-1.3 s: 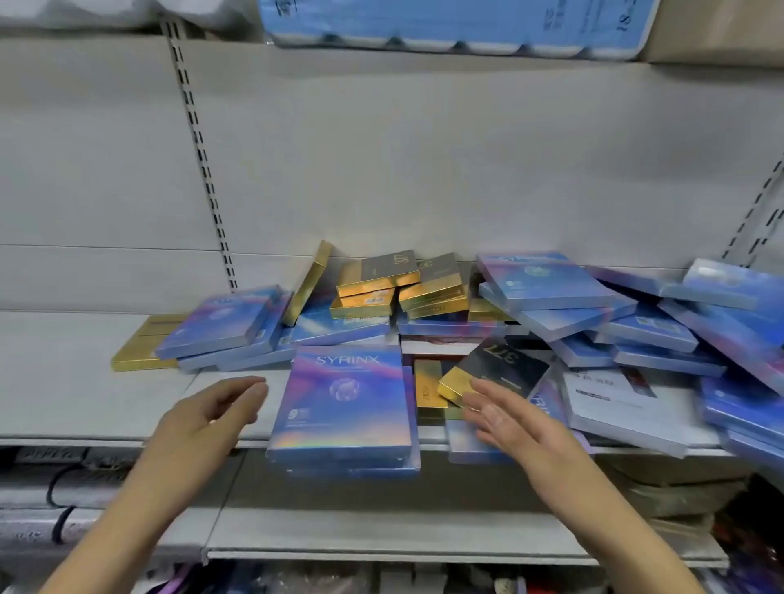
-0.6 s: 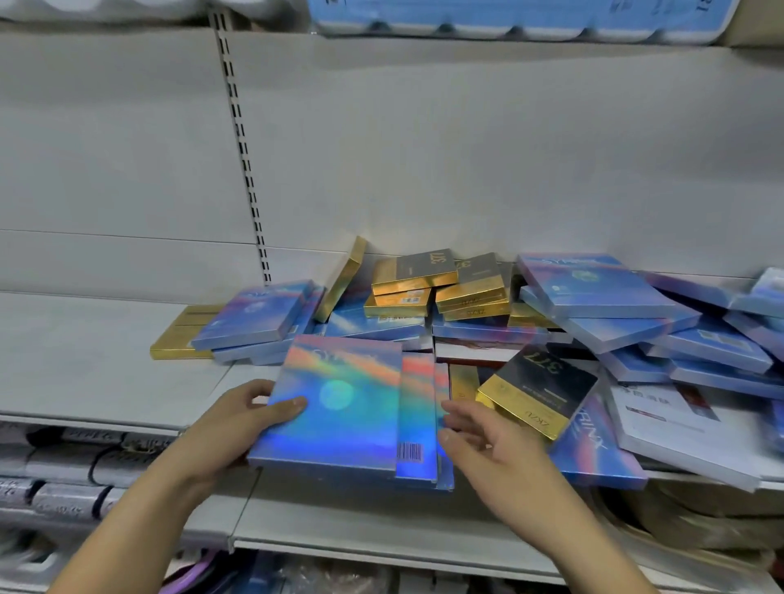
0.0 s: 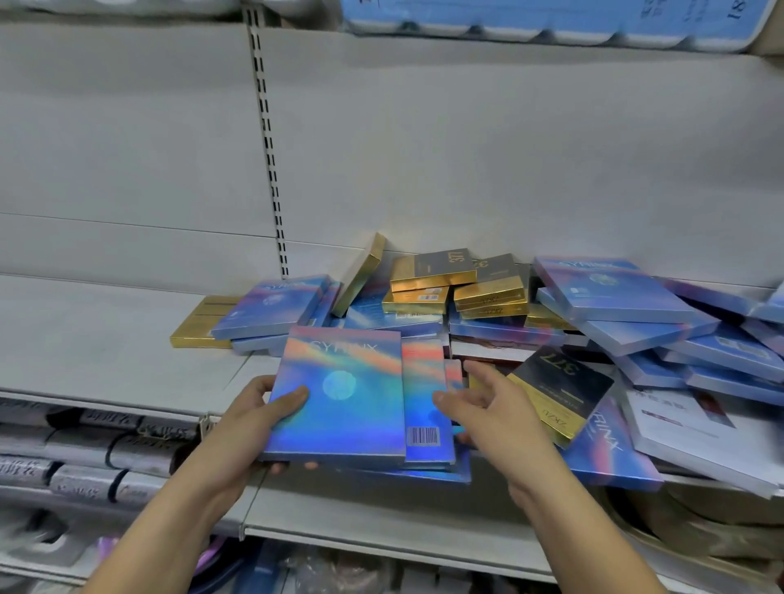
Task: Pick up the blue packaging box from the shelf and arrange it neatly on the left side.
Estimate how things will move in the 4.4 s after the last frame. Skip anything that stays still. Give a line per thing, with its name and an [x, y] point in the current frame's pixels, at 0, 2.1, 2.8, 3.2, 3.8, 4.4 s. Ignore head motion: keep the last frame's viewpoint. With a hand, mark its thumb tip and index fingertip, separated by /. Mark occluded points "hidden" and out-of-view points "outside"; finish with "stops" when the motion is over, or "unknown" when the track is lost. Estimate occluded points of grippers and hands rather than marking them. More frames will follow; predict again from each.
blue holographic SYRINX box: [339, 394] [227, 357] [10, 467] outside outside outside
blue holographic SYRINX box: [425, 404] [432, 361] [268, 363] outside outside outside
left hand: [309, 390]/[303, 388] [169, 361]/[200, 364] outside outside unknown
right hand: [437, 394]/[457, 359] [502, 320]/[445, 321] [315, 380]/[310, 329] outside/[6, 373] outside outside

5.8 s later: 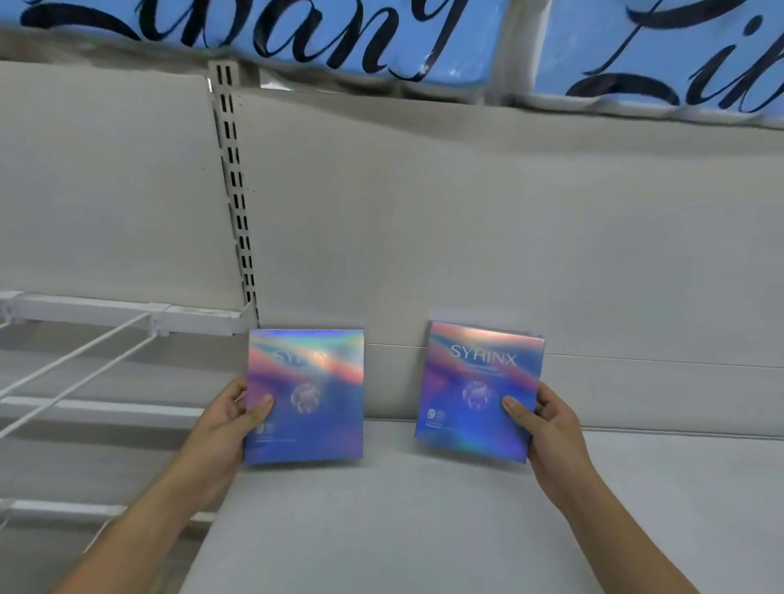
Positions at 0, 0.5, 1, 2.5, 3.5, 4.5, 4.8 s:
blue holographic SYRINX box: [306, 396] [316, 394] [318, 390] [337, 397] [337, 397] hidden hidden
blue holographic SYRINX box: [480, 392] [470, 393] [462, 393] [481, 402] [481, 402] hidden hidden
left hand: [271, 403]/[277, 382] [284, 399]/[289, 379] [294, 387]/[287, 375] [297, 391]/[280, 363] outside unknown
right hand: [505, 406]/[503, 382] [492, 405]/[492, 381] [483, 398]/[484, 377] [545, 406]/[561, 375] outside unknown

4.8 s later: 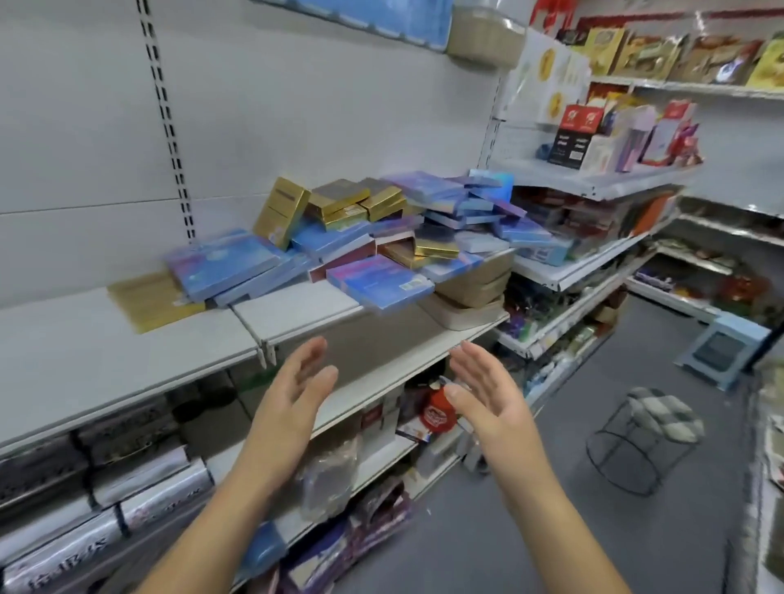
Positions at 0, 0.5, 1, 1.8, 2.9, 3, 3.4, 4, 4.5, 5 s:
blue holographic SYRINX box: [223, 261] [223, 261] [223, 261] [222, 261] [135, 288] [134, 288] [123, 273] [99, 259] [120, 257] [138, 266]
blue holographic SYRINX box: [255, 282] [255, 282] [255, 282] [255, 282] [226, 261] [225, 260] [218, 250] [248, 254] [246, 269] [253, 263]
left hand: [333, 372]/[329, 337] [327, 289]/[293, 278] [196, 255]/[172, 246] [188, 247]/[151, 239] [94, 277]/[91, 259] [93, 276]/[87, 257] [83, 265]/[77, 242] [57, 251]/[51, 228] [78, 246]/[71, 222] [110, 260]/[90, 242]
right hand: [446, 383]/[459, 340] [399, 279]/[396, 252] [286, 232]/[281, 211] [269, 238]/[256, 232] [213, 281]/[240, 239] [212, 280]/[237, 237] [226, 253]/[232, 211] [261, 298]/[235, 278] [247, 257]/[257, 230] [251, 247]/[257, 232]

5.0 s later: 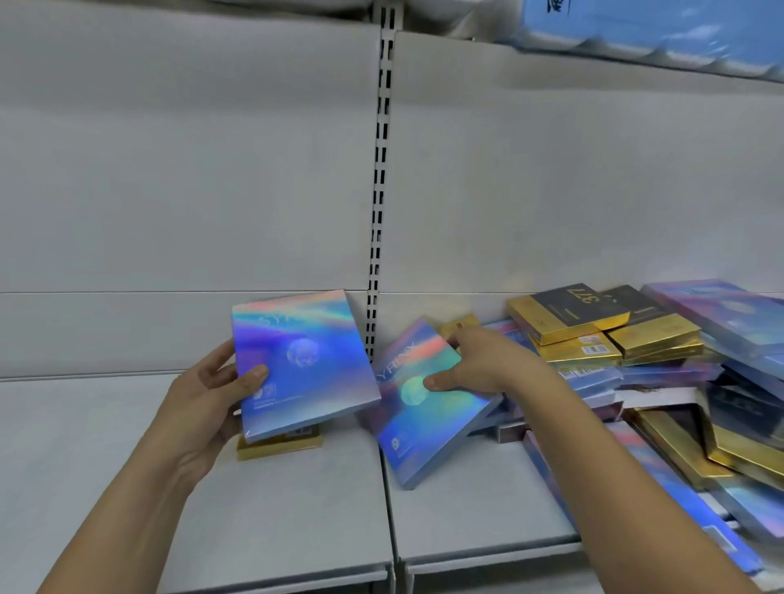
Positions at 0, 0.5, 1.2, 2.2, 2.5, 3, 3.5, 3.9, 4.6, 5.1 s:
blue holographic SYRINX box: [303, 363] [245, 373] outside hidden hidden outside outside outside outside outside
blue holographic SYRINX box: [424, 399] [416, 361] [265, 454] outside outside outside outside outside outside outside
left hand: [266, 370]/[260, 337] [199, 384]/[208, 355] outside unknown
right hand: [426, 380]/[442, 352] [451, 372]/[448, 345] [319, 464]/[300, 394] outside outside outside outside outside outside outside

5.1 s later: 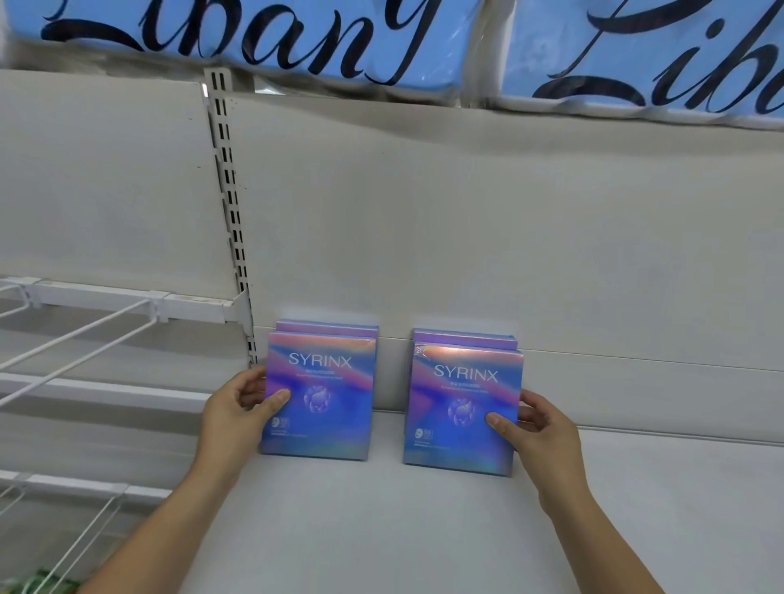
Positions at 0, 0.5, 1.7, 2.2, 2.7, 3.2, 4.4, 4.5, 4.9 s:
blue holographic SYRINX box: [318, 396] [318, 395] [367, 414] stops
blue holographic SYRINX box: [463, 409] [461, 407] [450, 398] stops
left hand: [286, 390]/[273, 368] [283, 386]/[271, 367] [451, 542]/[421, 442] outside unknown
right hand: [490, 412]/[509, 391] [487, 409]/[511, 393] [625, 528]/[641, 456] outside unknown

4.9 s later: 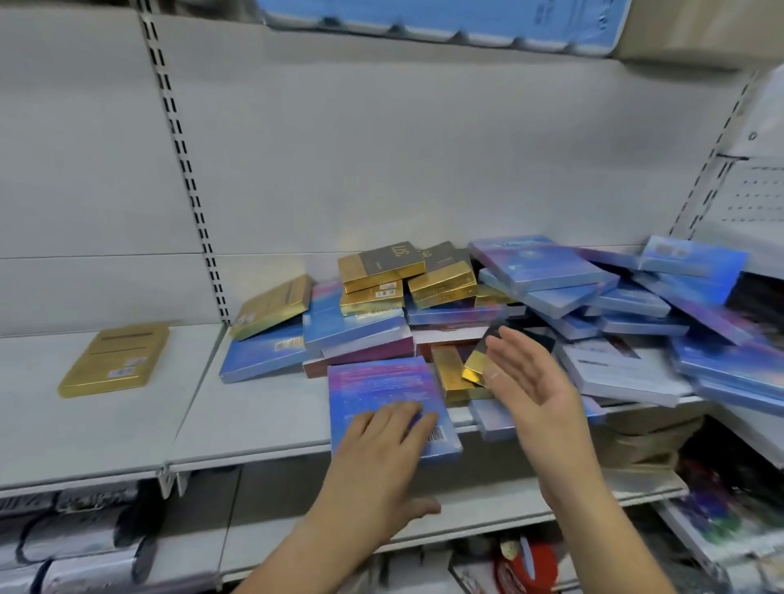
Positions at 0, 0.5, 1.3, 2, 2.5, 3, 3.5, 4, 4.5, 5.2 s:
blue holographic SYRINX box: [390, 407] [324, 348] [287, 384] [286, 345] [252, 320] [16, 409] outside outside outside outside
blue holographic SYRINX box: [535, 262] [535, 262] [525, 259] [547, 256] [437, 298] [229, 338] outside outside outside outside
left hand: [442, 523]/[435, 426] [328, 369]/[326, 329] [314, 324]/[289, 333] [275, 288]/[279, 300] [202, 302]/[209, 289] outside outside unknown
right hand: [485, 371]/[497, 328] [485, 339]/[498, 299] [492, 265]/[517, 243] [543, 249]/[574, 254] [459, 302]/[461, 279] [246, 339]/[253, 312] outside outside outside outside

